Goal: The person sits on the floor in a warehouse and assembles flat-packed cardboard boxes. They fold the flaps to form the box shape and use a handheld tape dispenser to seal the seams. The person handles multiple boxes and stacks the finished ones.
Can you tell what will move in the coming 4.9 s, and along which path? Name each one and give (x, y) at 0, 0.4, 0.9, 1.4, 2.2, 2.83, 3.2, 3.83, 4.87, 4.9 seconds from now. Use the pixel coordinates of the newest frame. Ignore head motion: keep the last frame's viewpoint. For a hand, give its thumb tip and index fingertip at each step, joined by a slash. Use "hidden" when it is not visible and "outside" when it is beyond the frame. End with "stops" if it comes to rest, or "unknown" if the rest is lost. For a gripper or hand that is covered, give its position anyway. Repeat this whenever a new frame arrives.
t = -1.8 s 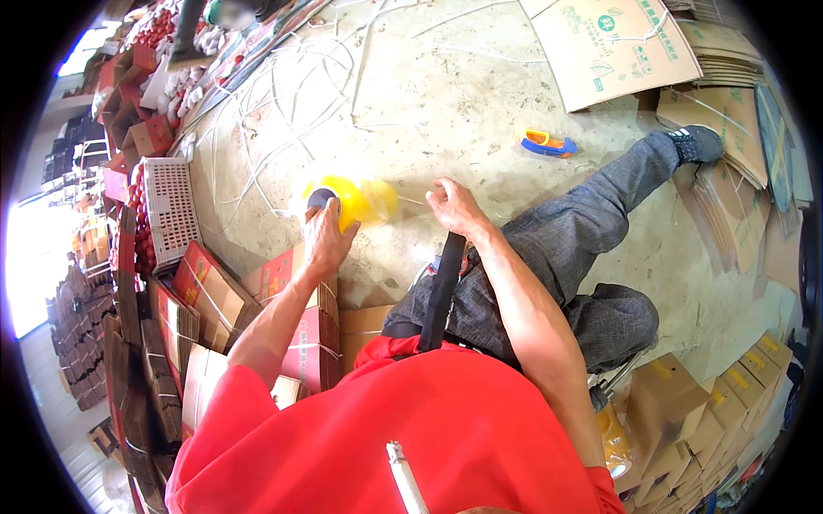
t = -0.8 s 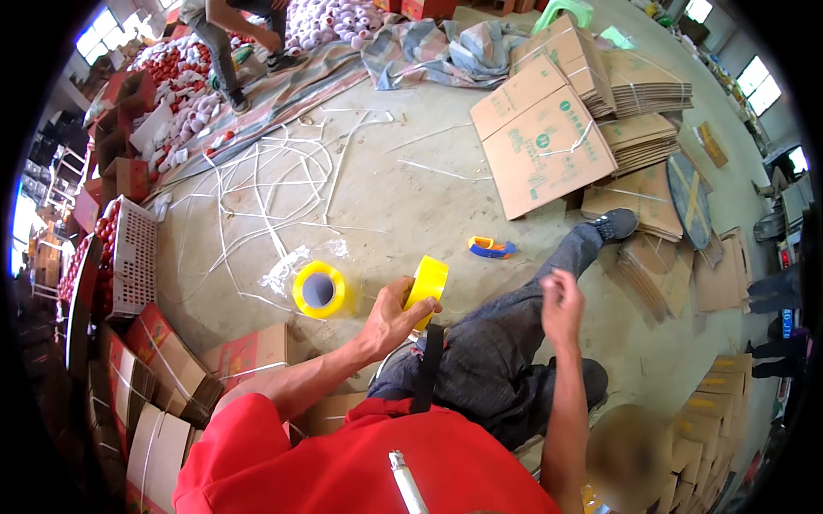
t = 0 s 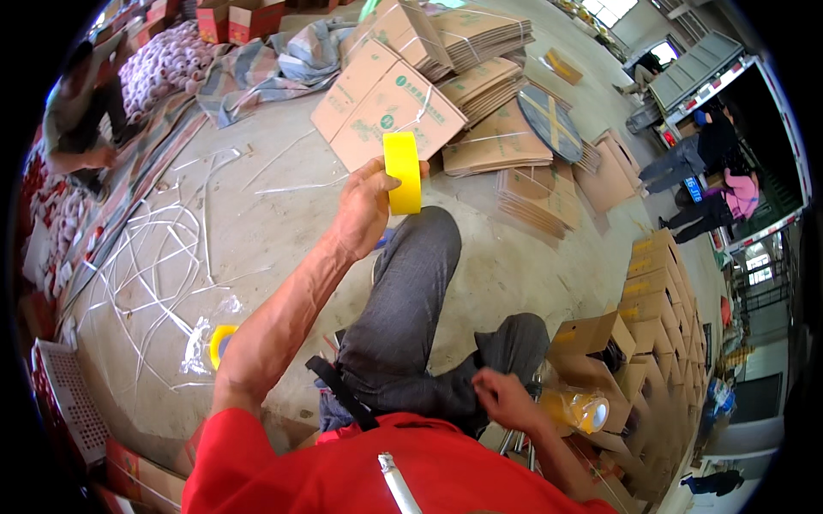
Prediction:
yellow packing tape roll: (401, 172) (522, 172) (510, 252) (528, 250) (528, 234) (531, 248) (530, 246) (536, 247) stops
left hand: (397, 182)/(414, 159) (508, 157)/(531, 159) (520, 224)/(527, 240) (522, 245)/(533, 238) (521, 251)/(532, 225) (523, 254)/(537, 232) (522, 250)/(530, 238) (524, 250)/(531, 240) (518, 246)/(529, 242) (517, 246)/(529, 242)
right hand: (479, 391)/(478, 386) (528, 272)/(537, 247) (500, 254)/(513, 227) (509, 249)/(508, 242) (504, 238)/(506, 226) (524, 232)/(535, 226) (523, 231)/(539, 224) (532, 229)/(551, 222) unknown

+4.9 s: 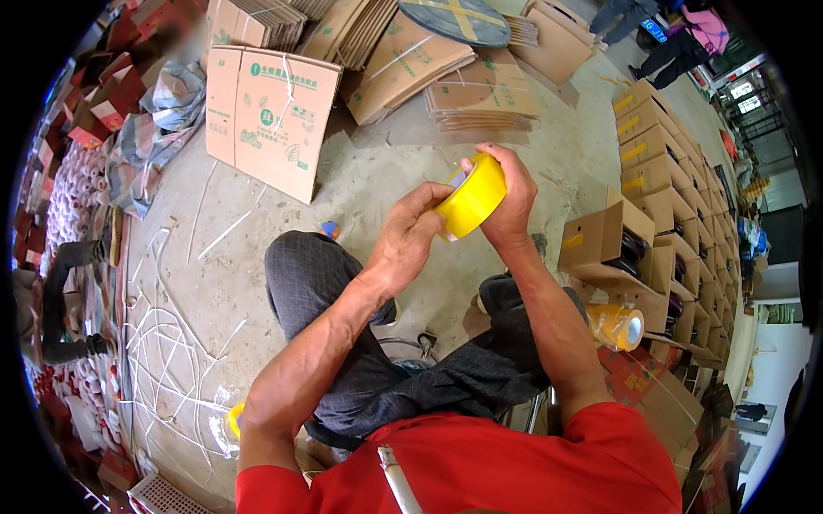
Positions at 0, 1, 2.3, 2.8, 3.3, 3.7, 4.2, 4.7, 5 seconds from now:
yellow packing tape roll: (471, 197) (468, 193) (465, 191) (460, 189) (466, 190) (465, 195) (464, 209) (471, 218) (470, 216)
left hand: (438, 219)/(457, 200) (432, 214)/(450, 195) (430, 214)/(448, 191) (433, 220)/(441, 185) (433, 210)/(433, 194) (423, 222)/(429, 208) (431, 232)/(424, 223) (439, 254)/(441, 240) (443, 241)/(447, 220)
right hand: (464, 165)/(484, 149) (463, 159)/(481, 145) (461, 157)/(481, 144) (463, 155)/(480, 144) (466, 161)/(484, 152) (470, 170)/(484, 157) (475, 186)/(475, 170) (477, 193)/(477, 179) (478, 194)/(482, 175)

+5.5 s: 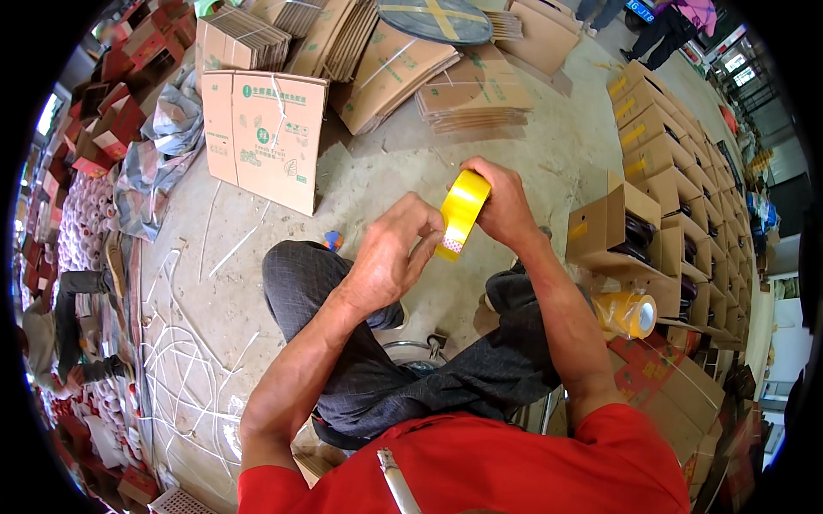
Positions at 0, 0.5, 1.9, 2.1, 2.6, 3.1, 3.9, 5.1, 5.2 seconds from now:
yellow packing tape roll: (462, 213) (445, 231) (452, 247) (454, 242) (458, 240) (479, 210) (228, 210) (298, 349) (298, 349)
left hand: (436, 239)/(435, 229) (429, 233)/(424, 224) (433, 205)/(421, 207) (425, 202)/(413, 206) (431, 221)/(419, 219) (415, 200)/(402, 161) (216, 214)/(202, 217) (309, 364)/(296, 368) (318, 366)/(301, 369)
right hand: (461, 195)/(464, 175) (441, 214)/(438, 202) (421, 238)/(414, 214) (421, 240)/(414, 219) (429, 244)/(423, 227) (438, 225)/(432, 204) (431, 203)/(424, 191) (455, 240)/(454, 228) (442, 230)/(440, 219)

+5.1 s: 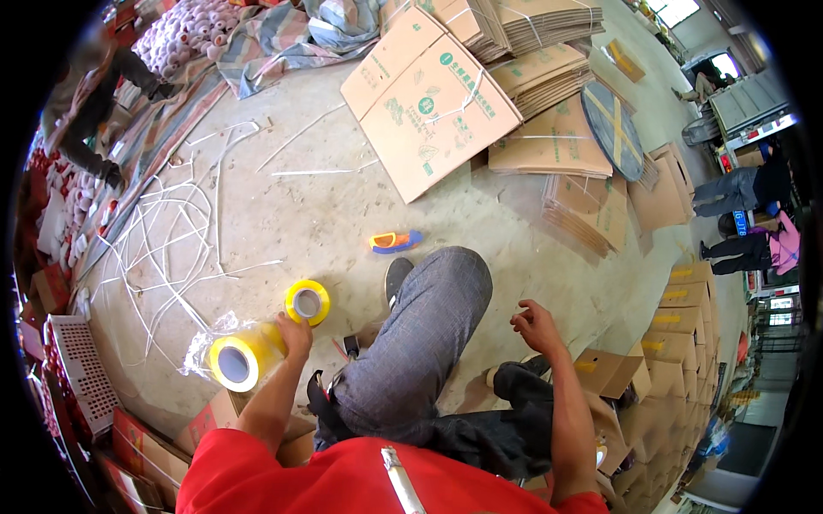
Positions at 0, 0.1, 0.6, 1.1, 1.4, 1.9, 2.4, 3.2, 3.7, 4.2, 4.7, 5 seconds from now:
cardboard box with green print: (430, 105) (430, 105) (430, 105) (410, 76) (405, 85) (348, 106) (251, 335) (595, 313) (588, 312) (596, 316) (635, 307) (605, 283)
left hand: (302, 318)/(287, 313) (310, 327)/(293, 317) (332, 367)/(325, 359) (330, 377)/(326, 371) (330, 371)/(325, 365) (325, 363)/(321, 356) (319, 303)/(315, 293) (503, 143)/(470, 112) (519, 167)/(483, 125) (512, 183)/(488, 135) (525, 192)/(519, 179) (528, 210)/(527, 194)
right hand: (515, 318)/(518, 307) (511, 303)/(514, 292) (512, 146)/(540, 141) (506, 132)/(526, 123) (502, 133)/(519, 126) (467, 120)/(475, 120) (621, 188)/(624, 178) (581, 374)/(587, 365) (578, 376)/(571, 365) (586, 361)/(589, 367) (618, 317)/(615, 328) (574, 299)/(577, 308)

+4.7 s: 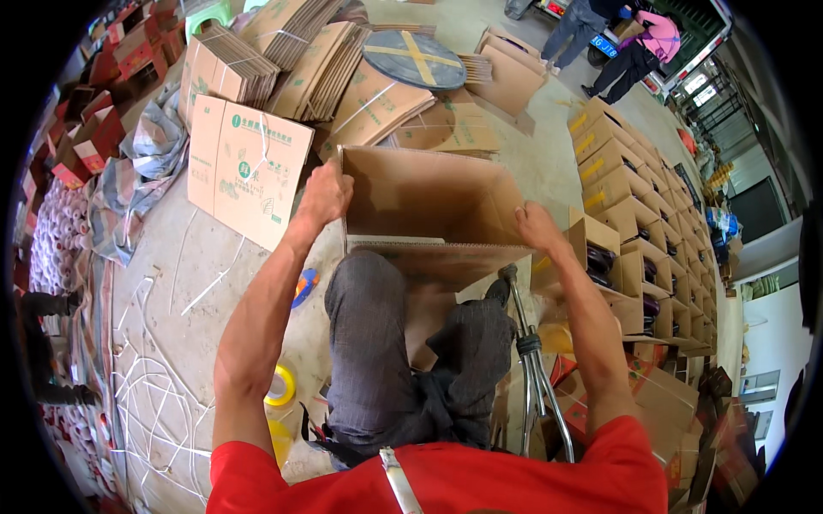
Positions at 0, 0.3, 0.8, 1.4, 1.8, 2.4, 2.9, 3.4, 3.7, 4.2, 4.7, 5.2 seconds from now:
cardboard box with green print: (433, 212) (411, 217) (419, 226) (416, 219) (421, 215) (421, 219) (414, 214) (416, 215) stops
left hand: (348, 179)/(340, 172) (365, 189)/(356, 178) (396, 264)/(385, 237) (393, 225)/(374, 205) (375, 169)/(356, 161) (288, 164)/(286, 166) (388, 230)/(371, 197) (391, 231)/(372, 198) (393, 232)/(374, 198) (390, 231)/(371, 200) (388, 232)/(371, 199) (432, 171)/(425, 158)
right hand: (517, 209)/(525, 218) (466, 225)/(477, 229) (462, 233)/(456, 230) (496, 226)/(499, 223) (474, 240)/(474, 239) (474, 238)/(472, 236) (471, 236)/(470, 236) (479, 200)/(481, 207) (486, 202)/(488, 204) (481, 198)/(486, 201) (469, 237)/(468, 237) (467, 241)/(473, 234)

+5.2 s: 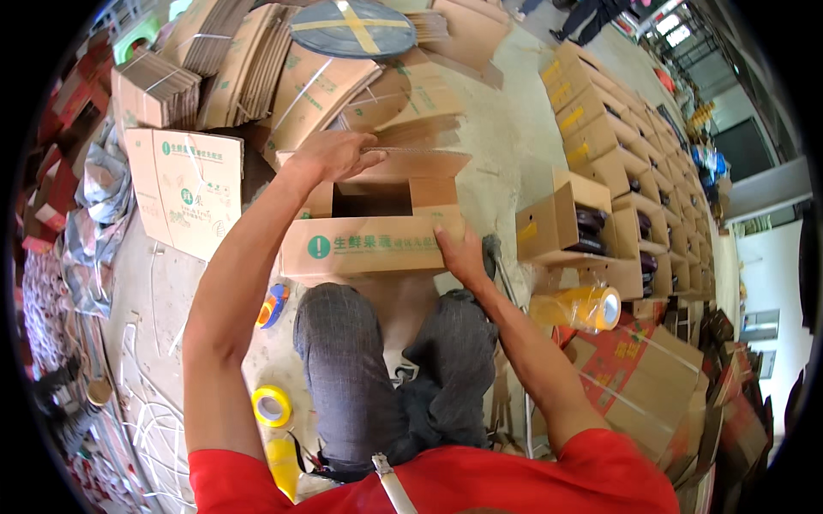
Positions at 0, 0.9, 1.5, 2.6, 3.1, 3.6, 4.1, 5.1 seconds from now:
cardboard box with green print: (373, 218) (374, 227) (390, 213) (376, 214) (379, 209) (341, 240) stops
blue and orange tape dispenser: (273, 306) (273, 306) (273, 306) (273, 306) (263, 307) (207, 368) (224, 372) (205, 391)
left hand: (381, 158)/(373, 142) (379, 225)/(374, 184) (320, 231)/(304, 203) (287, 338)/(275, 329) (276, 327)/(271, 323) (248, 371)/(249, 358) (282, 382)/(248, 373) (291, 387)/(282, 389)
right hand: (436, 230)/(444, 219) (448, 224)/(448, 212) (460, 204)/(448, 210) (462, 197)/(453, 203) (480, 196)/(470, 196) (268, 338)/(261, 318) (228, 365)/(226, 336) (211, 372)/(210, 346)

